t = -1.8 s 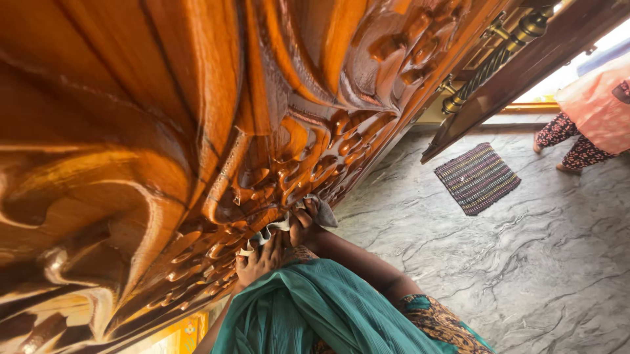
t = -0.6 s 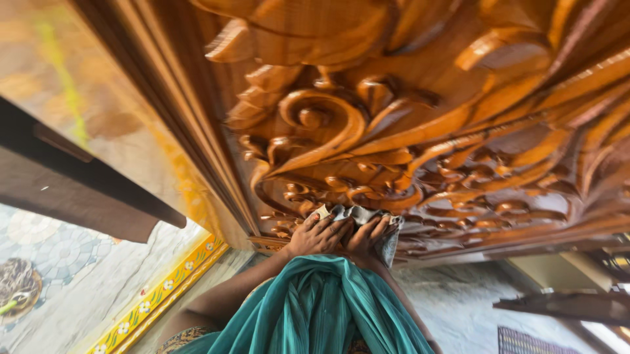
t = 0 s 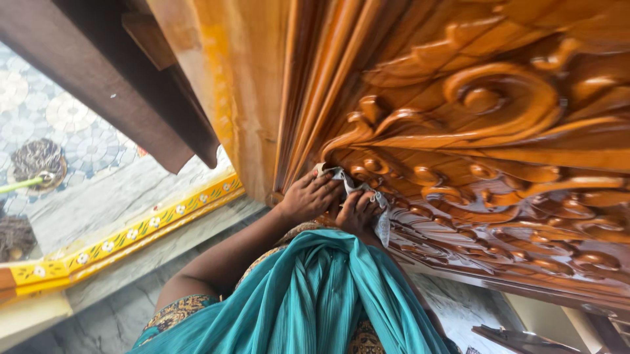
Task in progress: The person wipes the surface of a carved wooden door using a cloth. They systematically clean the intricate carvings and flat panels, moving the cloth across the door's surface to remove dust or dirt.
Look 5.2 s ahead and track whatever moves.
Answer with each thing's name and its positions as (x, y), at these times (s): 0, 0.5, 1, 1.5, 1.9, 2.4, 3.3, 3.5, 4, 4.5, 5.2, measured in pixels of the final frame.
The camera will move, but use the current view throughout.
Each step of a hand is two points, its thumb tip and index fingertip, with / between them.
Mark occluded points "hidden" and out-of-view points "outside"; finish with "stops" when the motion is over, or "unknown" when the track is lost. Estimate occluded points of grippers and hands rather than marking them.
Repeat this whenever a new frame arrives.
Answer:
grey patterned cloth: (358, 191) (331, 186) (309, 177) (352, 159) (333, 174) (337, 183) (385, 198) (392, 202) (496, 258) (473, 269) (451, 281)
left hand: (330, 200)/(341, 186) (304, 195)/(314, 183) (297, 184)/(280, 147) (340, 173)/(329, 137) (325, 176)/(330, 162) (320, 185)/(319, 171) (356, 206)/(374, 196) (366, 215)/(384, 203) (454, 266)/(478, 253) (433, 274)/(450, 269) (416, 284)/(433, 280)
right hand: (338, 200)/(356, 188) (309, 200)/(326, 184) (317, 201)/(340, 190) (370, 186)/(419, 189) (332, 184)/(347, 173) (336, 193)/(345, 184) (402, 206)/(411, 200) (406, 216)/(417, 206) (483, 265)/(528, 280) (470, 270)/(507, 280) (459, 279)/(499, 295)

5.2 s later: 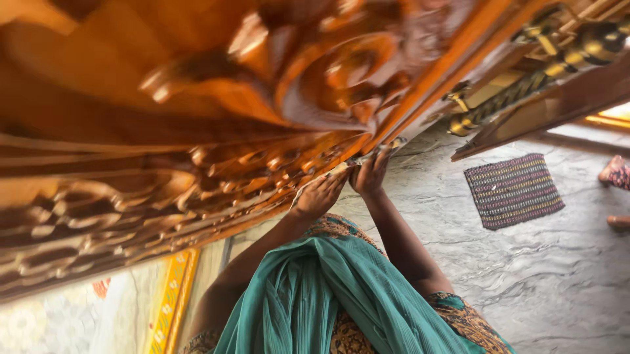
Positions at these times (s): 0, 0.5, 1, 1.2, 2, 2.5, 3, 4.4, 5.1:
grey patterned cloth: (348, 165) (339, 171) (287, 185) (264, 194) (187, 226) (164, 240) (171, 249) (278, 207) (358, 170)
left hand: (336, 192)/(344, 176) (317, 193)/(317, 183) (266, 206)/(263, 195) (245, 216)/(242, 204) (193, 238)/(181, 226) (169, 260)/(127, 249) (177, 244)/(134, 253) (272, 213)/(265, 202) (343, 187)/(349, 171)
right hand: (347, 160)/(379, 143) (334, 174)/(364, 153) (274, 196)/(287, 175) (254, 208)/(262, 188) (163, 247)/(162, 219) (188, 245)/(186, 224) (187, 242)/(175, 238) (296, 203)/(296, 188) (373, 166)/(397, 146)

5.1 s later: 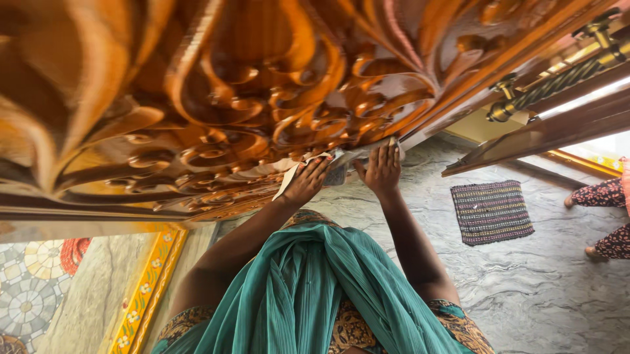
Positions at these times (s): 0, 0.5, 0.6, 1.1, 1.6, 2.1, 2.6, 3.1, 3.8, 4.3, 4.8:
grey patterned cloth: (339, 163) (381, 139) (375, 140) (325, 161) (293, 170) (243, 186) (214, 192) (201, 193) (142, 176) (17, 116) (41, 67)
left hand: (321, 179)/(330, 164) (362, 168)/(369, 149) (359, 168)/(365, 152) (309, 178)/(313, 166) (260, 187)/(273, 176) (218, 204)/(224, 189) (196, 211)/(196, 198) (189, 213)/(168, 198) (149, 192)/(97, 195) (47, 132)/outside (78, 111)/outside
right hand: (353, 160)/(378, 144) (386, 141)/(411, 120) (376, 141)/(389, 123) (318, 163)/(338, 142) (281, 178)/(294, 158) (230, 198)/(225, 187) (203, 206)/(187, 197) (210, 209)/(208, 190) (174, 177)/(164, 161) (73, 134)/(37, 89) (95, 107)/(92, 5)

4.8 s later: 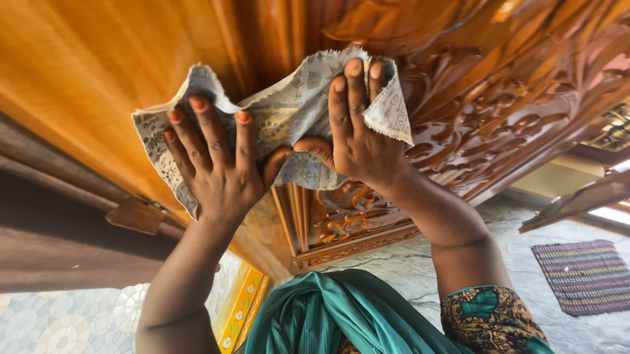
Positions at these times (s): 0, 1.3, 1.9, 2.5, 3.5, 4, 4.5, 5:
grey patterned cloth: (285, 123) (526, 30) outside outside outside outside (469, 5) (418, 18)
left hand: (284, 153)/(242, 111) (522, 83)/(571, 16) outside outside (559, 54)/outside (508, 62)/(511, 0) (440, 78)/(433, 25) (415, 92)/(395, 28)
right hand: (304, 148)/(342, 80) (565, 46)/outside outside outside outside outside (463, 26)/outside (409, 51)/outside

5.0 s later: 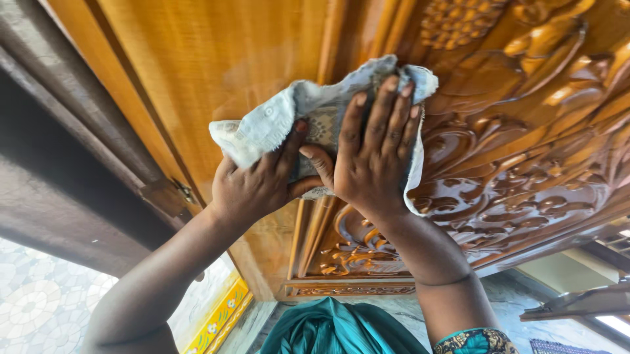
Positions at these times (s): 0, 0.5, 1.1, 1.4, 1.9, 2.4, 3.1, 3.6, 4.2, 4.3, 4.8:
grey patterned cloth: (323, 123) (288, 160) (344, 205) (369, 213) (416, 223) (425, 219) (440, 220) (448, 229) (437, 234) (439, 234) (432, 228)
left hand: (321, 181)/(301, 125) (288, 195)/(272, 158) (335, 232)/(322, 204) (370, 228)/(368, 207) (403, 247)/(419, 225) (435, 247)/(449, 223) (442, 261)/(454, 229) (443, 271)/(459, 235) (430, 280)/(442, 243) (433, 284)/(442, 245) (424, 284)/(429, 240)
right hand: (309, 148)/(367, 92) (278, 178)/(299, 136) (356, 211)/(392, 193) (380, 216)/(428, 199) (421, 229)/(482, 215) (432, 222)/(482, 211) (445, 222)/(489, 210) (459, 230)/(504, 219) (440, 230)/(491, 218) (439, 227)/(491, 219) (429, 228)/(473, 218)

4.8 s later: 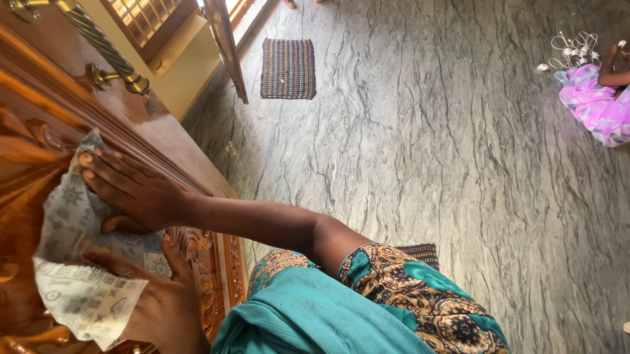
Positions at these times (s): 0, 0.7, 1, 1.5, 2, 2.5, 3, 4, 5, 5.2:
grey patterned cloth: (87, 241) (100, 244) (106, 239) (112, 231) (102, 234) (121, 214) (122, 264) outside outside outside
left hand: (169, 252)/(93, 261) (176, 246)/(100, 261) (174, 243)/(98, 261) (172, 238)/(105, 246) (147, 240)/(100, 209) (157, 251)/(111, 236) (180, 301)/(148, 293) outside outside outside
right hand: (101, 228)/(85, 173) (117, 242)/(98, 193) (117, 249)/(98, 191) (122, 213)/(107, 163) (108, 193)/(92, 103) (123, 214)/(107, 145) (112, 300)/(83, 235) outside outside outside

